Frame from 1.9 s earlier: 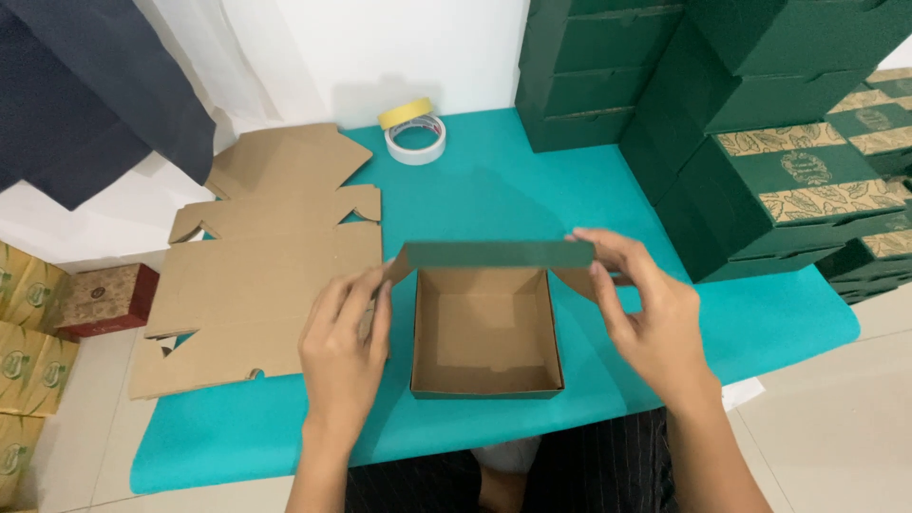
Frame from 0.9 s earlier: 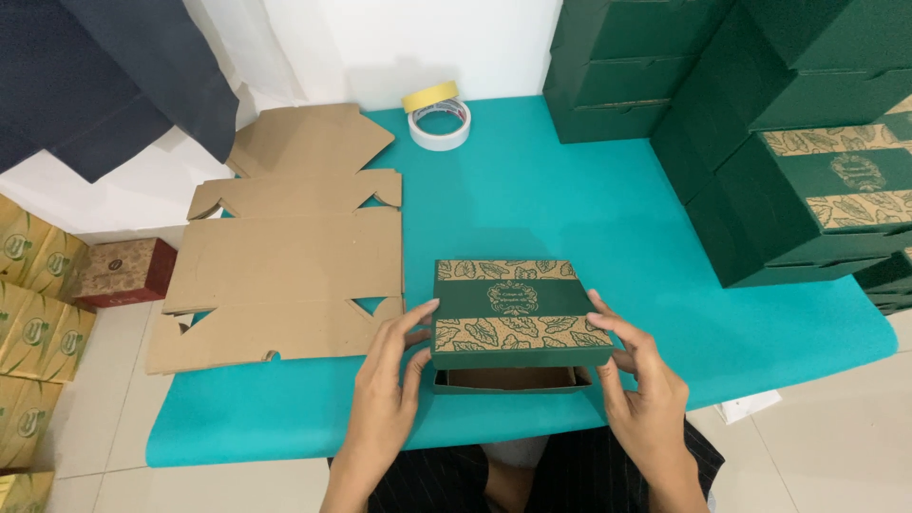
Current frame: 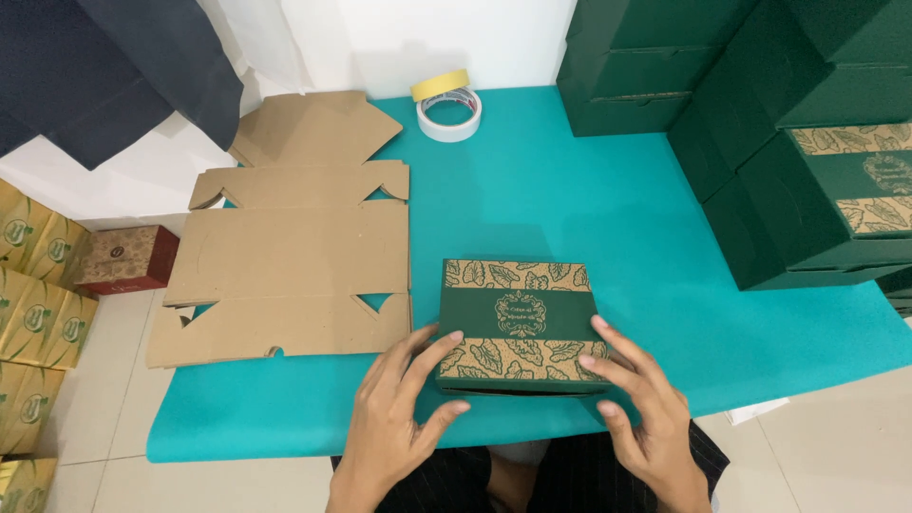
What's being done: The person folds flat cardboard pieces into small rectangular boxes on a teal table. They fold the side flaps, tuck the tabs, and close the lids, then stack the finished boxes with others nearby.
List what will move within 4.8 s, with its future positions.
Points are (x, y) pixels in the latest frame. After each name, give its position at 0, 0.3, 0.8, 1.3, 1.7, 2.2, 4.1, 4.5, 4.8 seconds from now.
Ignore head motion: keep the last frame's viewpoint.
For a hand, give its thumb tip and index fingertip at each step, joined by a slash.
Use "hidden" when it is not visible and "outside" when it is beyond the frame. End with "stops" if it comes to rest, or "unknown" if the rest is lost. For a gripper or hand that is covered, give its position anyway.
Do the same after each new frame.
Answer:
green box with leaf-patterned lid: (520, 322) (518, 322) (517, 323) (515, 320) (516, 322) (589, 295) hidden hidden hidden
flat die-cut cardboard box blank: (295, 234) (295, 234) (295, 234) (295, 234) (295, 234) (295, 234) (295, 234) (295, 234) (265, 244)
left hand: (465, 401)/(456, 336) (463, 392)/(458, 339) (464, 390)/(460, 342) (510, 297)/(490, 240) (488, 295)/(466, 240) (547, 377)/(505, 306) (734, 273)/(762, 230) (357, 353)/(371, 276) (329, 355)/(335, 300)
right hand: (605, 402)/(582, 360) (608, 390)/(583, 362) (598, 387)/(573, 364) (521, 303)/(535, 241) (537, 303)/(548, 239) (649, 384)/(675, 327) unknown

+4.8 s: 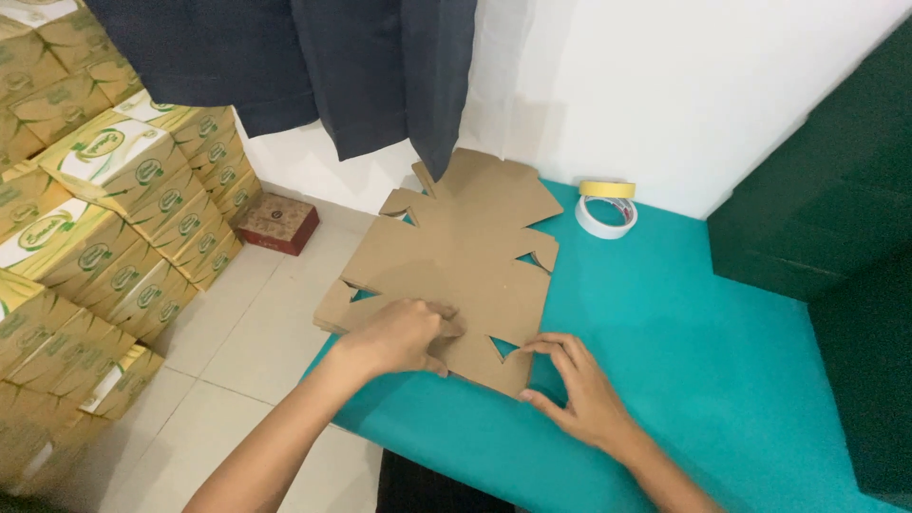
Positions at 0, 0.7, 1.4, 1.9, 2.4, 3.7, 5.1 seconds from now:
flat die-cut cardboard box blank: (453, 268) (493, 271) (660, 374) (688, 342) (661, 373) (666, 367) (720, 411)
left hand: (441, 374)/(460, 330) (448, 361)/(461, 337) (611, 508)/(578, 456) (629, 486)/(638, 418) outside/(604, 456) (587, 370)/(598, 329) (687, 405)/(716, 373)
right hand: (522, 392)/(523, 350) (529, 425)/(543, 383) outside/(685, 500) (618, 495)/(634, 419) outside/(653, 470) (663, 383)/(670, 342) (657, 501)/(699, 482)

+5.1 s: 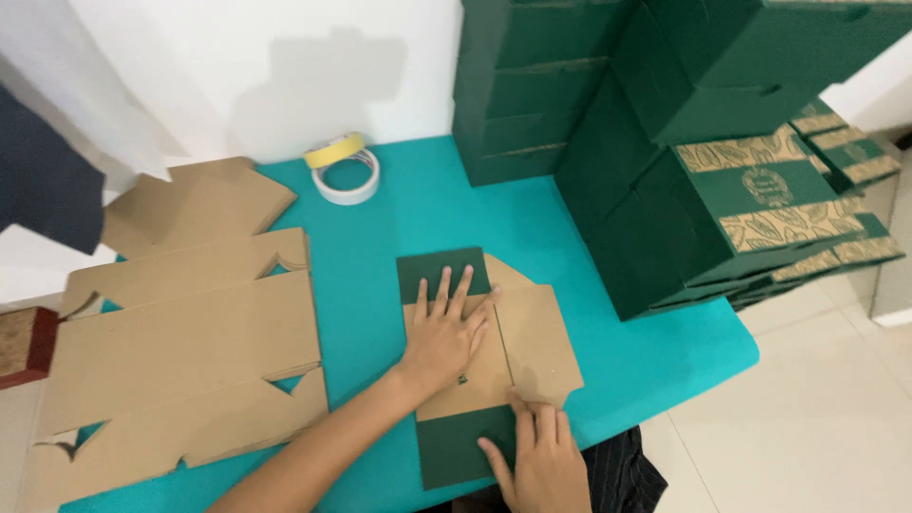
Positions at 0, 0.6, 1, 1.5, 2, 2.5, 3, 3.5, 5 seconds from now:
flat die-cut cardboard box blank: (477, 356) (477, 357) (474, 359) (474, 359) (472, 357) (444, 358) (415, 368) (417, 368) (418, 380)
left hand: (488, 328)/(496, 289) (497, 328)/(484, 278) (495, 328)/(483, 279) (493, 332)/(484, 282) (523, 339)/(484, 274) (395, 334)/(407, 268) (358, 439)/(381, 382) (475, 439)/(491, 410) (497, 440)/(498, 385)
right hand: (487, 436)/(516, 394) (558, 360)/(575, 322) (531, 361)/(545, 317) (489, 361)/(518, 302) (515, 434)/(539, 367) (525, 452)/(539, 369) (534, 461)/(532, 374) (548, 430)/(534, 402) (512, 380)/(563, 325)

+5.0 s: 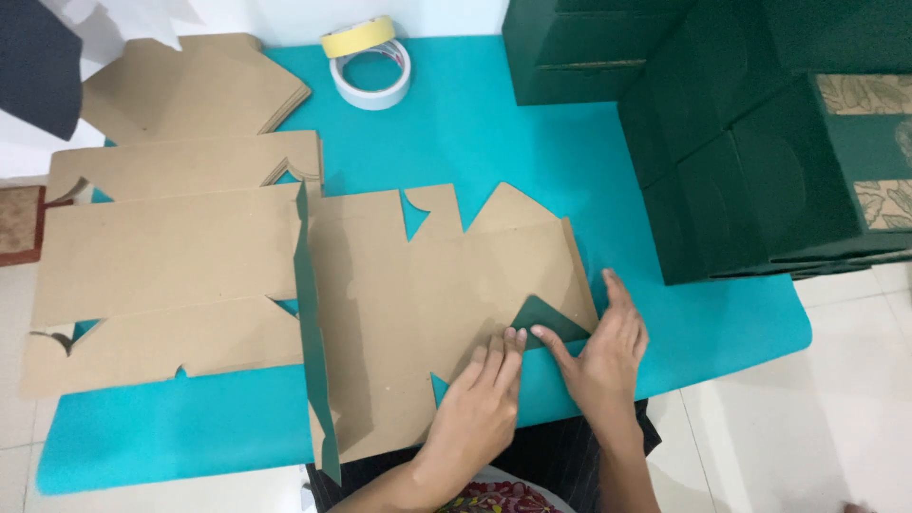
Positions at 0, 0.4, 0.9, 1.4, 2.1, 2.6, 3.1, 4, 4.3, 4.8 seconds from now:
flat die-cut cardboard box blank: (435, 313) (435, 307) (434, 302) (434, 300) (396, 314) (395, 304) (397, 301) (386, 300) (388, 296) (383, 294)
left hand: (513, 387)/(522, 332) (497, 450)/(483, 352) (464, 377)/(447, 361) (446, 343)/(433, 309) (385, 458)/(333, 372) (315, 415)/(320, 386) (348, 368)/(289, 336) (272, 393)/(234, 381) (272, 385)/(221, 355) (248, 357)/(181, 310)
right hand: (538, 328)/(606, 275) (560, 321)/(583, 285) (483, 392)/(486, 351) (455, 354)/(504, 288) (471, 355)/(460, 334) (413, 452)/(416, 370) (370, 377)/(423, 293) (376, 394)/(350, 364) (343, 444)/(334, 373) (426, 478)/(395, 444)

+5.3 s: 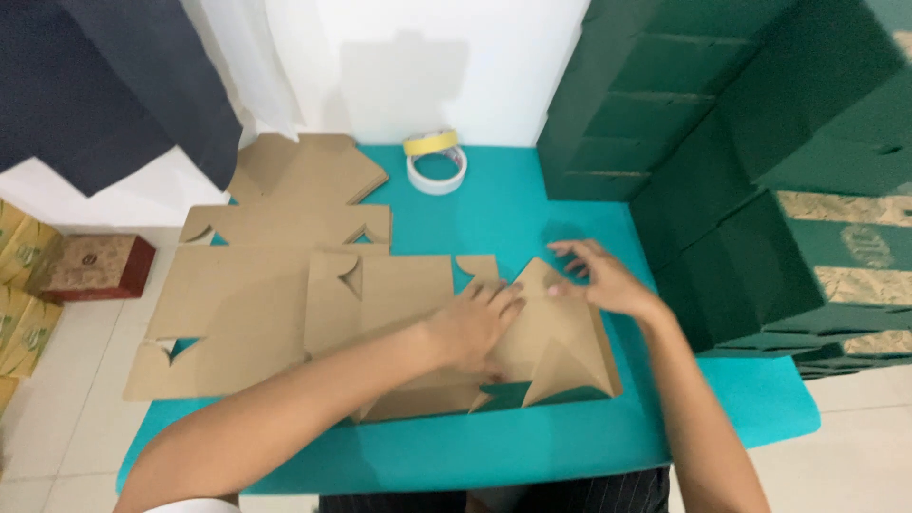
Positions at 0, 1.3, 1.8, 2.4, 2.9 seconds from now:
flat die-cut cardboard box blank: (449, 339) (451, 352) (448, 363) stops
left hand: (504, 381)/(523, 307) (506, 425)/(500, 313) (506, 427)/(491, 339) (505, 428)/(494, 343) (471, 389)/(445, 324)
right hand: (553, 295)/(553, 249) (554, 336)/(552, 300) (499, 288)/(485, 260) (486, 296)/(493, 275) (455, 376)/(457, 307)

